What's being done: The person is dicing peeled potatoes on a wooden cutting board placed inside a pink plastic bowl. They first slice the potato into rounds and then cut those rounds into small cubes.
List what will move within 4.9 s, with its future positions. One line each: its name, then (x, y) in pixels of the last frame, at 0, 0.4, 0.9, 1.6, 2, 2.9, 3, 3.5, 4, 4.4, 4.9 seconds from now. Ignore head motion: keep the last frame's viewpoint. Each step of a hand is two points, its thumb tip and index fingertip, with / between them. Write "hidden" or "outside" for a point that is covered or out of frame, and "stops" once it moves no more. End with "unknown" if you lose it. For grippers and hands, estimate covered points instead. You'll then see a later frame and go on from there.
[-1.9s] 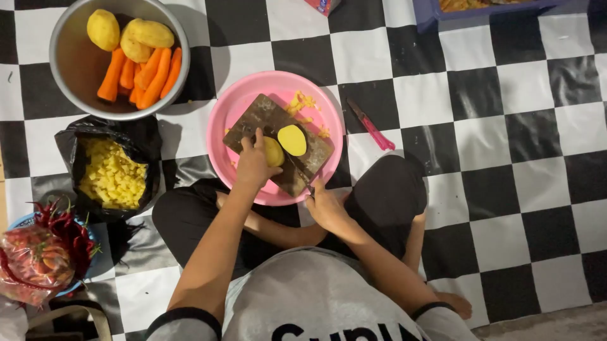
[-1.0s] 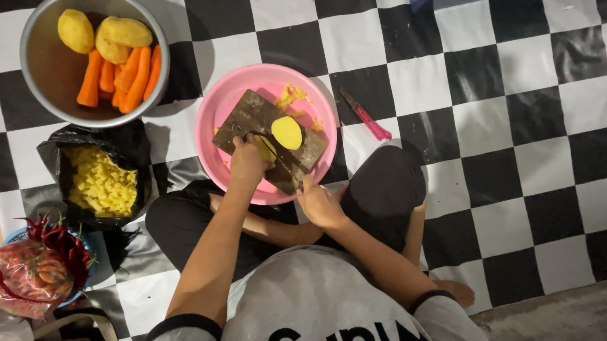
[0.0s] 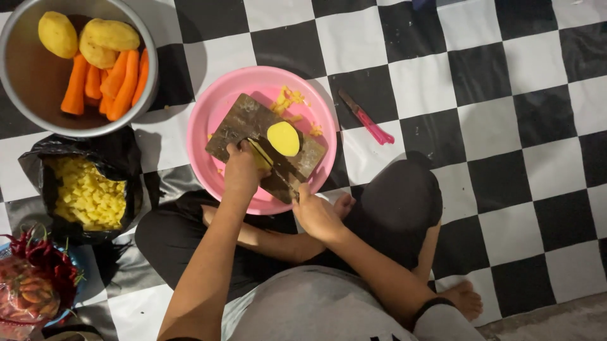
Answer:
left hand: (269, 175)/(243, 148) (271, 174)/(243, 145) (267, 175)/(241, 143) (268, 175)/(241, 146) (268, 177)/(240, 142) (265, 172)/(242, 149) (264, 173)/(240, 148) (263, 175)/(236, 146) (254, 171)/(236, 144) (254, 172)/(236, 144) (258, 172)/(238, 145)
right hand: (295, 203)/(305, 200) (295, 196)/(302, 192) (299, 205)/(308, 200) (291, 194)/(299, 191) (298, 208)/(307, 202) (287, 197)/(297, 194) (293, 206)/(304, 205) (293, 206)/(302, 207) (287, 200)/(294, 198) (293, 211)/(303, 206) (286, 208)/(293, 205)

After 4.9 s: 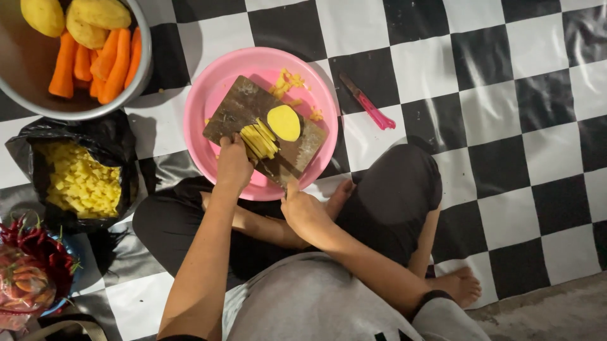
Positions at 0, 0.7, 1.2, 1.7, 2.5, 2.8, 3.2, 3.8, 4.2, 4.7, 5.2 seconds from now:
dark-bladed kitchen knife: (269, 170) (275, 176) (271, 169) (265, 169) (275, 177) (290, 187) (304, 176) (310, 179) (308, 176) (305, 174) (300, 164)
peeled potato half: (258, 141) (257, 141) (258, 138) (257, 136) (256, 135) (255, 135) (255, 130) stops
left hand: (256, 163)/(234, 135) (252, 162)/(233, 135) (252, 161)/(235, 134) (247, 157)/(234, 134) (244, 155)/(235, 135) (246, 150)/(219, 122) (269, 134)/(222, 113) (269, 132)/(222, 113) (273, 128)/(225, 108) (267, 130)/(230, 105) (256, 140)/(265, 98)
right hand: (285, 199)/(292, 196) (292, 203)/(301, 199) (288, 194)/(297, 189) (283, 199)/(293, 193) (293, 204)/(302, 199) (309, 218)/(317, 210) (323, 217)/(333, 208) (323, 221)/(338, 196) (327, 214)/(336, 204) (323, 217)/(333, 209) (314, 201)/(324, 192)

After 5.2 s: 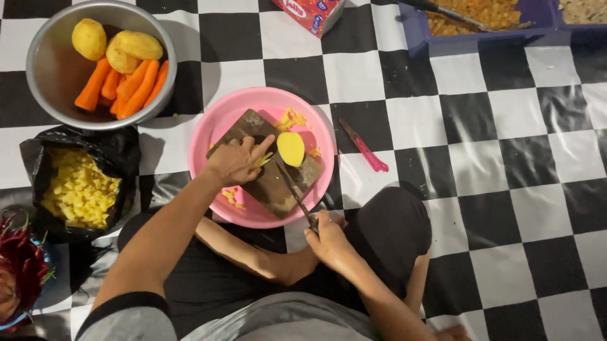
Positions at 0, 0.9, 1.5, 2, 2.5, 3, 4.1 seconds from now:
dark-bladed kitchen knife: (295, 194) (289, 173) (280, 166) (284, 178) (277, 172) (275, 168) (269, 168)
left hand: (257, 170)/(270, 134) (254, 170)/(238, 146) stops
right hand: (305, 231)/(315, 224) (296, 204)/(307, 204) (287, 195)/(299, 193) (295, 209)/(307, 207) (288, 202)/(300, 201) (285, 196)/(298, 193) (278, 191)/(289, 191)

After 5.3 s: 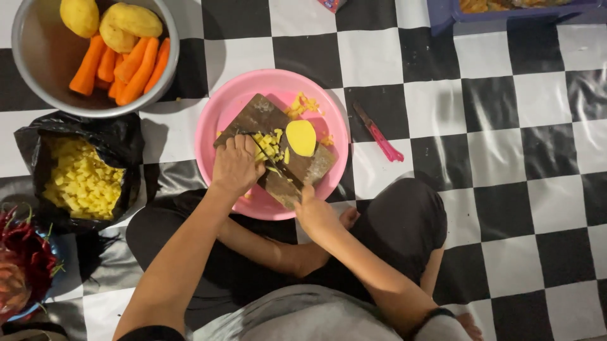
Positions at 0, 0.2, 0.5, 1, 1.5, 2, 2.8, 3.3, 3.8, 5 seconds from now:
dark-bladed kitchen knife: (281, 172) (287, 182) (278, 175) (271, 167) (273, 176) (267, 169) (269, 176) (271, 178) (267, 176) (266, 176)
right hand: (297, 203)/(307, 200) (302, 212)/(312, 206) (293, 203)/(304, 201) (284, 192)/(295, 189) (291, 201)/(303, 199) (279, 191)/(291, 187) (284, 203)/(297, 199) (288, 203)/(301, 196) (281, 202)/(294, 200) (282, 203)/(295, 202)

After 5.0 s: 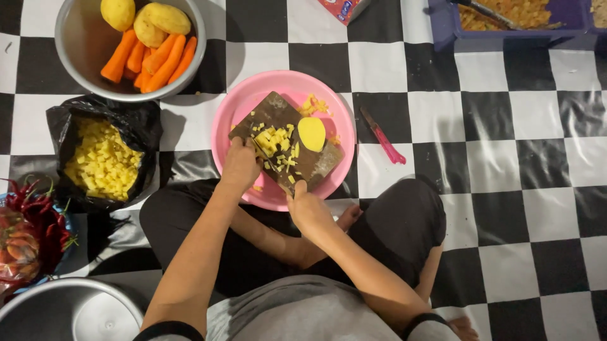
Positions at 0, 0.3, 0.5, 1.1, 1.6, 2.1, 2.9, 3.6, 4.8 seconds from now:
dark-bladed kitchen knife: (275, 171) (274, 170) (271, 168) (275, 175) (270, 169) (282, 175) (278, 173) (277, 176) (306, 178)
left hand: (261, 163)/(248, 142) (258, 163)/(246, 147) (252, 161)/(245, 146) (257, 161)/(245, 141) (248, 159)/(244, 147) (253, 153)/(251, 154) (248, 153)/(253, 155) (245, 152)/(250, 156) (270, 164)/(264, 159)
right hand: (289, 197)/(301, 198) (290, 194)/(299, 193) (286, 188)/(296, 187) (292, 200)/(305, 199) (284, 188)/(294, 188) (299, 200)/(310, 200) (297, 198)/(307, 196) (291, 198)/(302, 197) (323, 214)/(335, 213)

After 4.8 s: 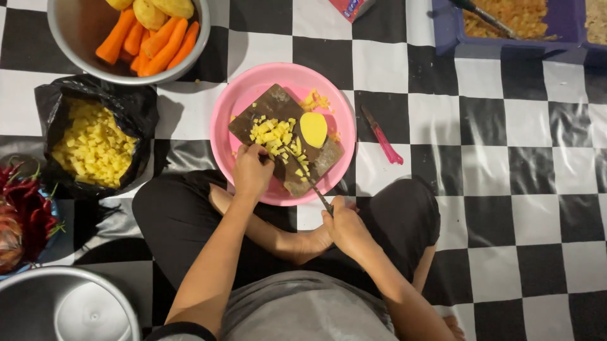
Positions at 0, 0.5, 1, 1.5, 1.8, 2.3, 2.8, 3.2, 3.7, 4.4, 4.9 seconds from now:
dark-bladed kitchen knife: (306, 177) (310, 179) (306, 185) (298, 188) (297, 185) (307, 196) (312, 198) (312, 196) (308, 183) (298, 188) (296, 191)
left hand: (271, 162)/(265, 156) (259, 162)/(259, 153) (276, 167)/(274, 164) (271, 165)/(273, 167) (272, 167)/(273, 166) (295, 140)/(293, 142) (297, 144)/(293, 145) (293, 149)/(288, 144) (274, 171)/(274, 168) stops
right hand: (322, 214)/(334, 214) (327, 214)/(337, 214) (321, 215)/(332, 213) (314, 216)/(325, 214) (309, 211)/(320, 208) (319, 222)/(330, 221) (324, 222)/(334, 221) (320, 221)/(331, 218) (320, 212)/(331, 209) (314, 217)/(324, 213) (310, 216)/(321, 215)

